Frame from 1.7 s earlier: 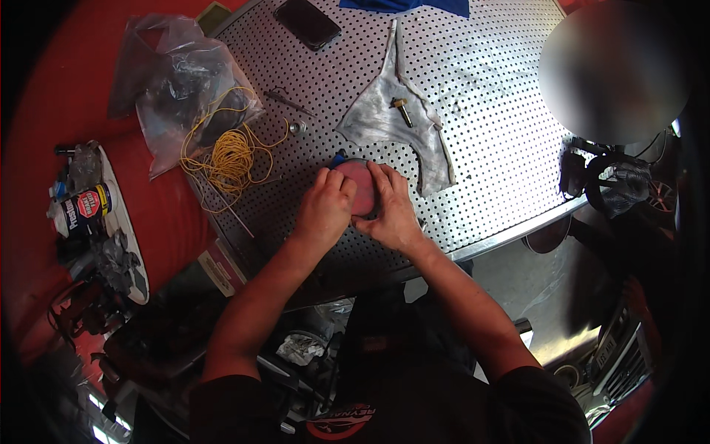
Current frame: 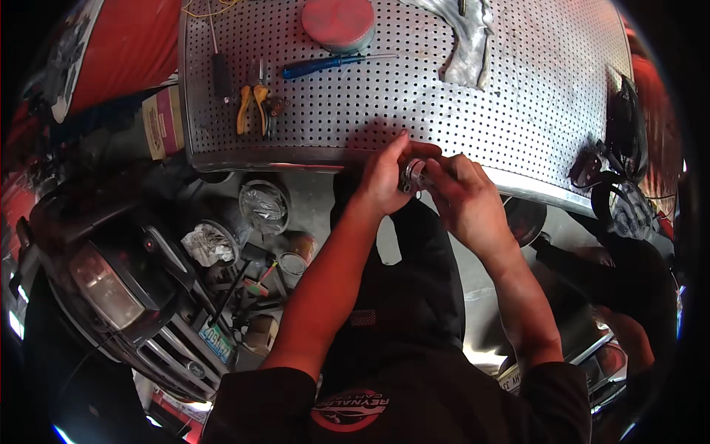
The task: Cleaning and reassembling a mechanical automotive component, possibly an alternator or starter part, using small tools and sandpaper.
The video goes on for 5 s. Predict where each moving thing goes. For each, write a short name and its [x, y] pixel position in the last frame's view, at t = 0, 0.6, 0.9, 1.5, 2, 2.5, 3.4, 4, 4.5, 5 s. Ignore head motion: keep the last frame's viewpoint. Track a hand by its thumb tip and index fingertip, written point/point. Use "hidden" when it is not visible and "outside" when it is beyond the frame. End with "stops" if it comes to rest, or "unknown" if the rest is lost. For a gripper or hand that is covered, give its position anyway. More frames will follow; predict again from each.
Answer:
small cylindrical metal automotive component: [415, 175] [412, 184] [414, 182] [412, 191] [417, 275] [365, 377] [365, 343] [458, 256] [442, 347] [421, 377]
left hand: [393, 130]/[425, 139] [385, 171]/[408, 164] [381, 179]/[406, 173] [381, 187]/[401, 183] [388, 289]/[390, 274] [340, 384]/[335, 374] [351, 335]/[345, 324] [454, 250]/[444, 236] [436, 350]/[450, 346] [413, 386]/[426, 386]
right hand: [440, 183]/[435, 160] [427, 186]/[403, 170] [431, 182]/[407, 171] [439, 183]/[419, 172] [419, 260]/[410, 243] [394, 368]/[381, 364] [390, 342]/[378, 321] [491, 229]/[476, 218] [468, 334]/[462, 318] [437, 365]/[435, 360]

